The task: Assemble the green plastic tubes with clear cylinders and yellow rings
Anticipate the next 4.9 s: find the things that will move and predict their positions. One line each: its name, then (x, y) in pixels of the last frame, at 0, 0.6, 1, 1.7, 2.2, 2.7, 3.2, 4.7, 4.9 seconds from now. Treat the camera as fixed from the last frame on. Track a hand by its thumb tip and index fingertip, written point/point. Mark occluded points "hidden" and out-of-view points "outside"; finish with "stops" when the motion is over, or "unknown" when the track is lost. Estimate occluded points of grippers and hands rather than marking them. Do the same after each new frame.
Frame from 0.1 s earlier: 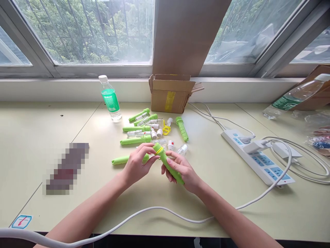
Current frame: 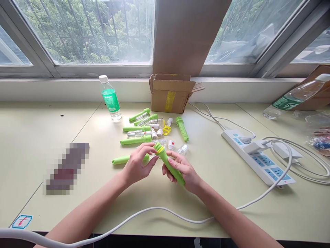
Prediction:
right hand: (168, 158)/(162, 157) (167, 160)/(163, 160) (165, 163)/(164, 159) (165, 162)/(163, 158) (168, 157)/(165, 167) (166, 162)/(163, 162) (164, 163)/(163, 159) (167, 160)/(162, 161) (167, 159)/(165, 169)

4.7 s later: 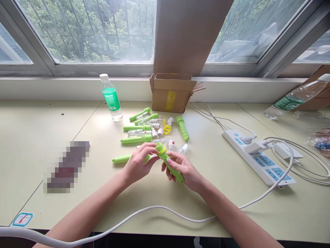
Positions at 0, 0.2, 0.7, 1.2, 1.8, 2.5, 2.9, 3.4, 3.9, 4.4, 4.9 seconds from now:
green plastic tube with yellow ring: (169, 163) (170, 164) (167, 164) (179, 154) (179, 149) (172, 150) (171, 150) (169, 148) (175, 161) (169, 154) (166, 156)
white insert with translucent tip: (172, 145) (172, 145) (172, 145) (172, 145) hidden hidden hidden hidden (161, 158) (148, 143) (148, 144)
left hand: (158, 158)/(158, 155) (158, 158)/(157, 155) (159, 159)/(153, 159) (156, 158)/(155, 161) (159, 161)/(161, 155) (156, 157)/(161, 153) (155, 156)/(161, 154) (155, 156)/(161, 154) (162, 160)/(163, 151) (147, 145)/(140, 133) (148, 145)/(143, 134)
right hand: (167, 160)/(163, 160) (167, 159)/(165, 169) (165, 161)/(162, 165) (179, 148)/(176, 153) (172, 153)/(176, 150) (169, 153)/(172, 152) (170, 154)/(172, 152) (170, 154)/(171, 151) (170, 161)/(171, 160) (169, 158)/(170, 155) (166, 160)/(164, 152)

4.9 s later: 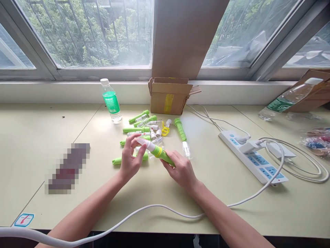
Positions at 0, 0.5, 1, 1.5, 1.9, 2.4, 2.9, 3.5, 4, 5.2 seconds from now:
green plastic tube with yellow ring: (164, 156) (164, 155) (165, 155) (164, 156) (163, 158) (179, 151) (187, 143) (183, 145) (172, 160) (171, 152)
white insert with translucent tip: (146, 143) (146, 143) (146, 143) (148, 146) (149, 146) (173, 133) (186, 125) (181, 126) (170, 143) (158, 143)
clear plastic cylinder: (186, 149) (186, 149) (186, 149) (186, 149) (186, 149) (186, 149) hidden hidden hidden (134, 141)
left hand: (147, 146)/(142, 136) (147, 146)/(142, 135) (147, 146)/(141, 135) (150, 148)/(147, 139) (151, 150)/(146, 136) (152, 153)/(150, 142) (158, 160)/(159, 152) (158, 160)/(161, 152) (158, 160)/(164, 152) (136, 145)/(128, 137)
right hand: (164, 160)/(162, 152) (164, 159)/(163, 150) (164, 159)/(163, 151) (163, 161)/(161, 152) (162, 164)/(159, 159) (172, 154)/(176, 158) (180, 146)/(180, 148) (176, 147)/(177, 148) (166, 165)/(166, 169) (168, 154)/(166, 147)

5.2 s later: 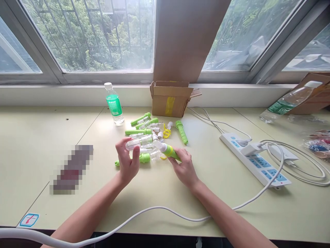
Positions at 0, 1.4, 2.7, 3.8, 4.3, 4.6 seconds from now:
green plastic tube with yellow ring: (173, 154) (168, 158) (166, 156) (168, 160) stops
white insert with translucent tip: (160, 145) (153, 152) (151, 149) stops
clear plastic cylinder: (138, 143) (148, 151) (146, 146) stops
left hand: (138, 147)/(131, 139) (150, 153)/(146, 145) (147, 147)/(141, 140) stops
right hand: (170, 156)/(167, 149) (171, 161)/(169, 157) (169, 162)/(167, 157) (166, 166)/(166, 158) stops

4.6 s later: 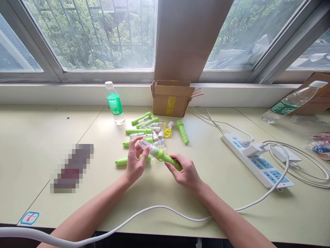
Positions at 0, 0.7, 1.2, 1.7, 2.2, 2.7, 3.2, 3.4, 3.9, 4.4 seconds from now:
green plastic tube with yellow ring: (169, 159) (169, 158) (166, 160) (169, 158) (170, 156) (169, 159) (172, 167) (170, 164) (168, 158) (166, 162)
left hand: (150, 149)/(144, 139) (152, 147)/(148, 141) (152, 148)/(149, 142) (150, 145)/(149, 139) (150, 145)/(152, 142) (150, 145)/(152, 144) (152, 148)/(153, 146) (150, 146)/(152, 140) (150, 145)/(151, 142) (149, 145)/(150, 143)
right hand: (168, 164)/(167, 160) (170, 161)/(169, 157) (168, 163)/(169, 170) (168, 162)/(166, 157) (173, 159)/(171, 154) (169, 162)/(167, 158) (169, 163)/(168, 172) (167, 162)/(170, 172) (167, 162)/(166, 156) (165, 164)/(167, 173)

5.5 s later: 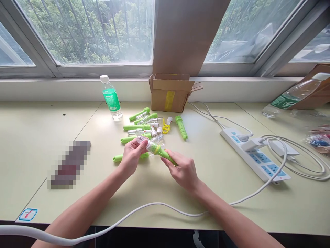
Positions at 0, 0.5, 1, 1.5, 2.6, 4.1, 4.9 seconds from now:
green plastic tube with yellow ring: (165, 154) (163, 162) (166, 153) (163, 157) (197, 136) (196, 137) (193, 138)
white insert with translucent tip: (149, 145) (148, 145) (151, 144) (149, 146) (190, 122) (188, 126) (187, 127)
clear plastic cylinder: (145, 143) (145, 142) (147, 142) (146, 143) (189, 120) (187, 125) (186, 126)
left hand: (147, 141)/(149, 141) (147, 141)/(149, 140) (148, 142)/(151, 137) (149, 142)/(150, 142) (156, 153)/(155, 146) (157, 156)/(156, 148) (158, 160)/(153, 150)
right hand: (165, 159)/(163, 152) (163, 159)/(167, 171) (167, 157)/(165, 149) (162, 162)/(161, 166) (196, 139)/(197, 132) (195, 140)/(199, 136) (189, 140)/(192, 132)

